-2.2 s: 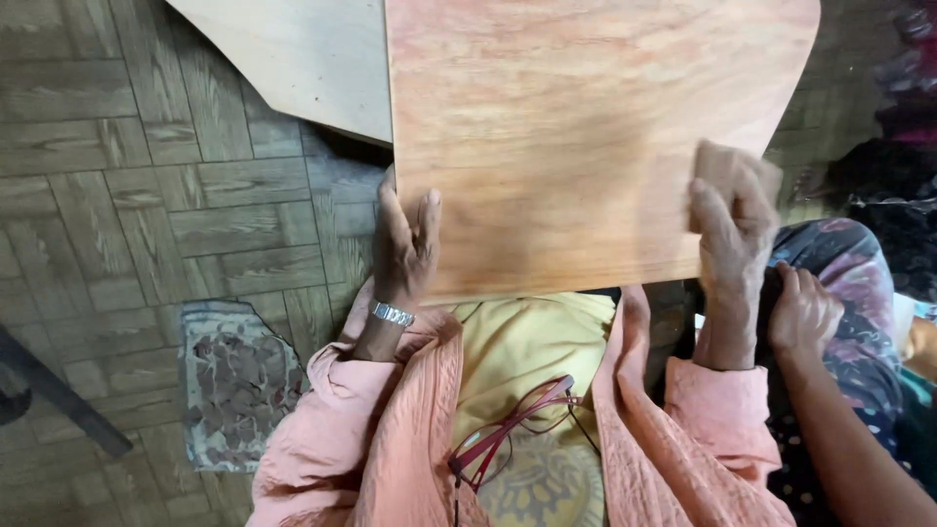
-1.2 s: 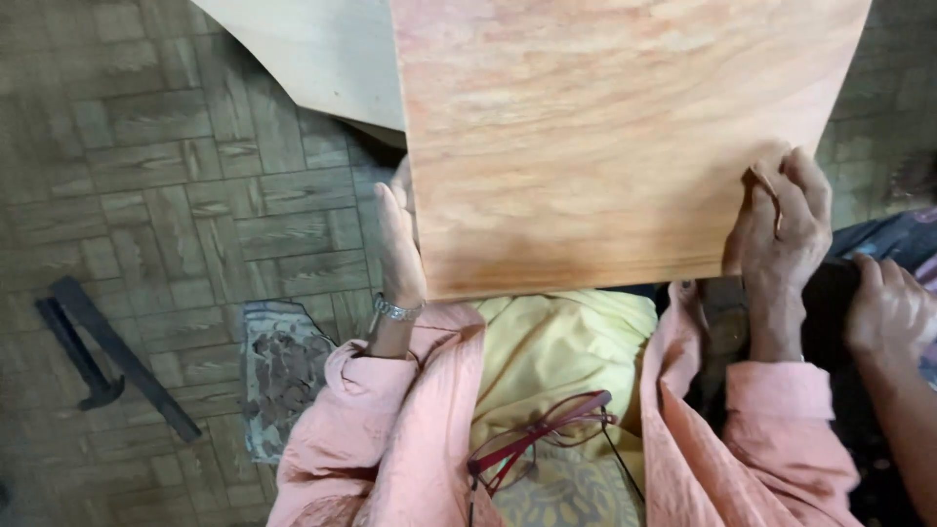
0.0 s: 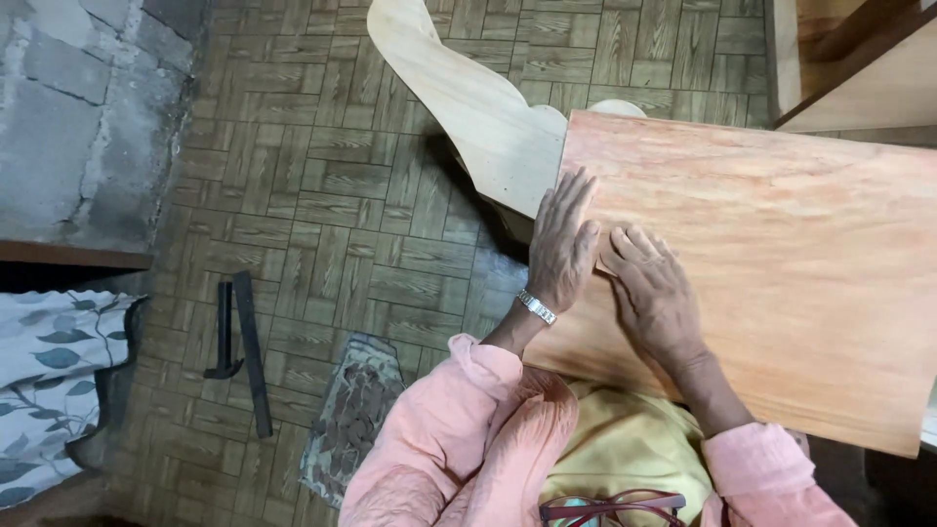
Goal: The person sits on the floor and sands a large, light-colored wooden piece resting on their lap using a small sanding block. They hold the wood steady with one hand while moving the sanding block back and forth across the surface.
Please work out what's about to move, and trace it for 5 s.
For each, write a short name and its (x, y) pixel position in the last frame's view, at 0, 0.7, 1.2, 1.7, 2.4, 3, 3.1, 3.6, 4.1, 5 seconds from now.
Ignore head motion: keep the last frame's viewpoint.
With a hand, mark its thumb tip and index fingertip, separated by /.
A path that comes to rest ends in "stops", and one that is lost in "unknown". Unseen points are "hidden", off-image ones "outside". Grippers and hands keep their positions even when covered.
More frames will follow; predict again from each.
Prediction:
small brown sanding block: (627, 252) (572, 192) (851, 244) (773, 207) (694, 210) (604, 183) (631, 193) (720, 225) (921, 234) (611, 141)
left hand: (594, 224)/(595, 178) (541, 206)/(536, 159) (545, 209)/(550, 166) (551, 212)/(545, 165) (549, 213)/(542, 163) (549, 211)/(540, 166) (550, 211)/(540, 167) (551, 210)/(541, 165) (551, 210)/(538, 165) (574, 210)/(542, 166)
right hand: (621, 276)/(611, 251) (558, 211)/(555, 190) (811, 214)/(821, 224) (731, 200)/(720, 190) (667, 219)/(661, 215) (568, 200)/(572, 185) (590, 207)/(596, 196) (671, 222)/(669, 210) (851, 220)/(848, 213) (576, 138)/(584, 141)

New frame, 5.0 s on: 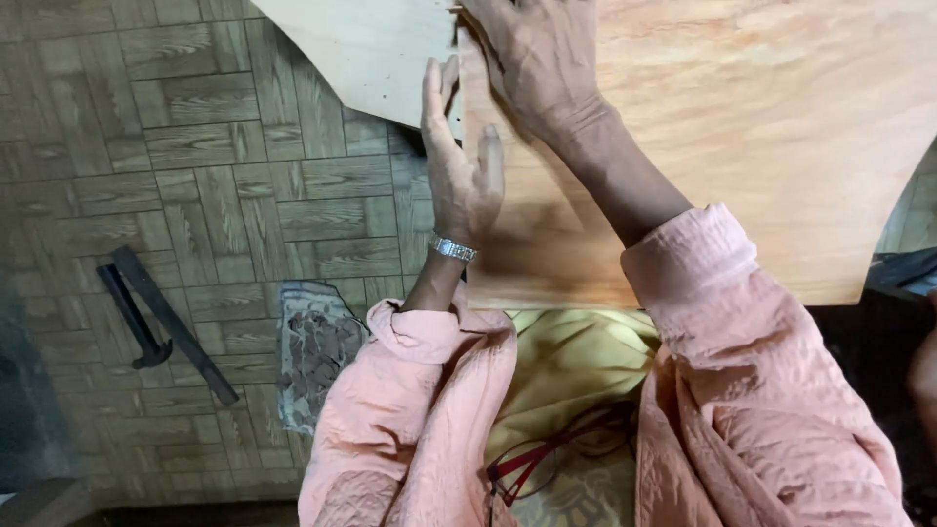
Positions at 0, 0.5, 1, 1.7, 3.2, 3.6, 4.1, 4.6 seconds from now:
small brown sanding block: (520, 9) hidden hidden (554, 90) (616, 110) (485, 85) (482, 53) (545, 51)
left hand: (487, 125)/(429, 66) (478, 134)/(428, 73) (472, 131)/(423, 74) (510, 158)/(453, 106) (534, 177)/(447, 107) (517, 161)/(452, 111) (536, 167)/(450, 108) (543, 156)/(450, 87)

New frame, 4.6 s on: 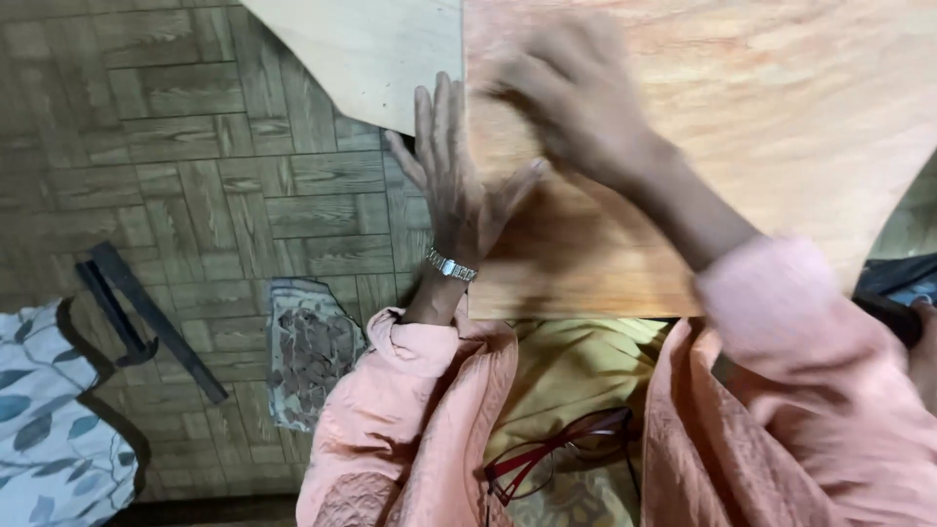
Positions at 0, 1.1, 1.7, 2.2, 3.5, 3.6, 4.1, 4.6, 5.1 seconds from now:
small brown sanding block: (553, 62) outside (686, 18) (569, 38) outside outside outside outside outside
left hand: (546, 165)/(453, 92) (557, 133)/(457, 59) (557, 127)/(456, 52) (559, 124)/(453, 45) (570, 91)/(458, 6) (571, 90)/(463, 4) (565, 85)/outside (567, 104)/outside (574, 68)/outside
right hand: (502, 94)/(501, 81) (660, 8)/(653, 12) (631, 32)/(630, 34) (511, 61)/(510, 64) outside outside outside outside outside

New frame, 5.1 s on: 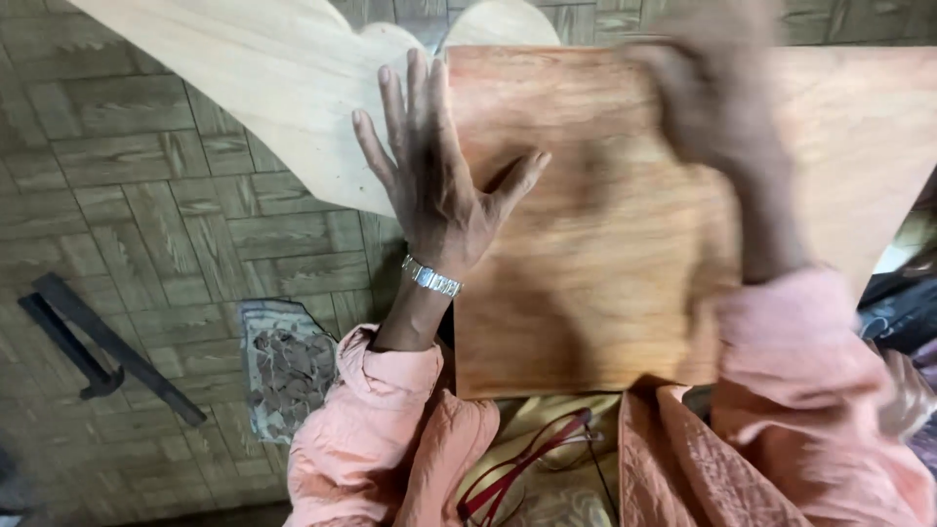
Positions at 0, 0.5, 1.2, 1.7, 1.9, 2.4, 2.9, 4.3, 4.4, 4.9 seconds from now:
small brown sanding block: (700, 32) (748, 42) (792, 59) (643, 69) (762, 73) (825, 88) (609, 100) (720, 109) (868, 96) (683, 98)
left hand: (549, 151)/(434, 63) (548, 156)/(437, 62) (540, 145)/(434, 56) (469, 123)/(437, 57) (472, 126)/(439, 58) (470, 128)/(449, 60) (483, 141)/(461, 78) (560, 94)/(541, 94) (550, 93)/(536, 88) (534, 96)/(524, 102)
right hand: (635, 40)/(629, 57) (679, 50)/(678, 54) (739, 56)/(746, 57) (585, 85)/(590, 103) (693, 74)/(686, 81) (770, 74)/(748, 75) (569, 108)/(571, 105) (690, 102)/(704, 92) (825, 66)/(820, 74) (602, 108)/(640, 104)

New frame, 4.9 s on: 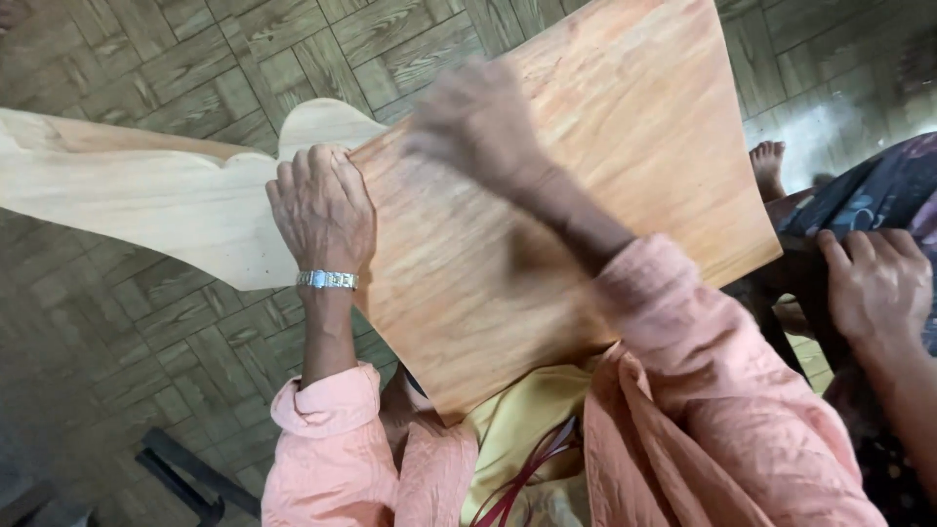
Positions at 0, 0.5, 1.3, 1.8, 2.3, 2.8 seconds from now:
small brown sanding block: (457, 105) (435, 137) (459, 141) (520, 86) outside (552, 153)
right hand: (397, 141)/(426, 125) (398, 155)/(414, 150) (404, 189)/(419, 154) (466, 118)/(492, 104) outside/(675, 13) (527, 163)/(516, 165)

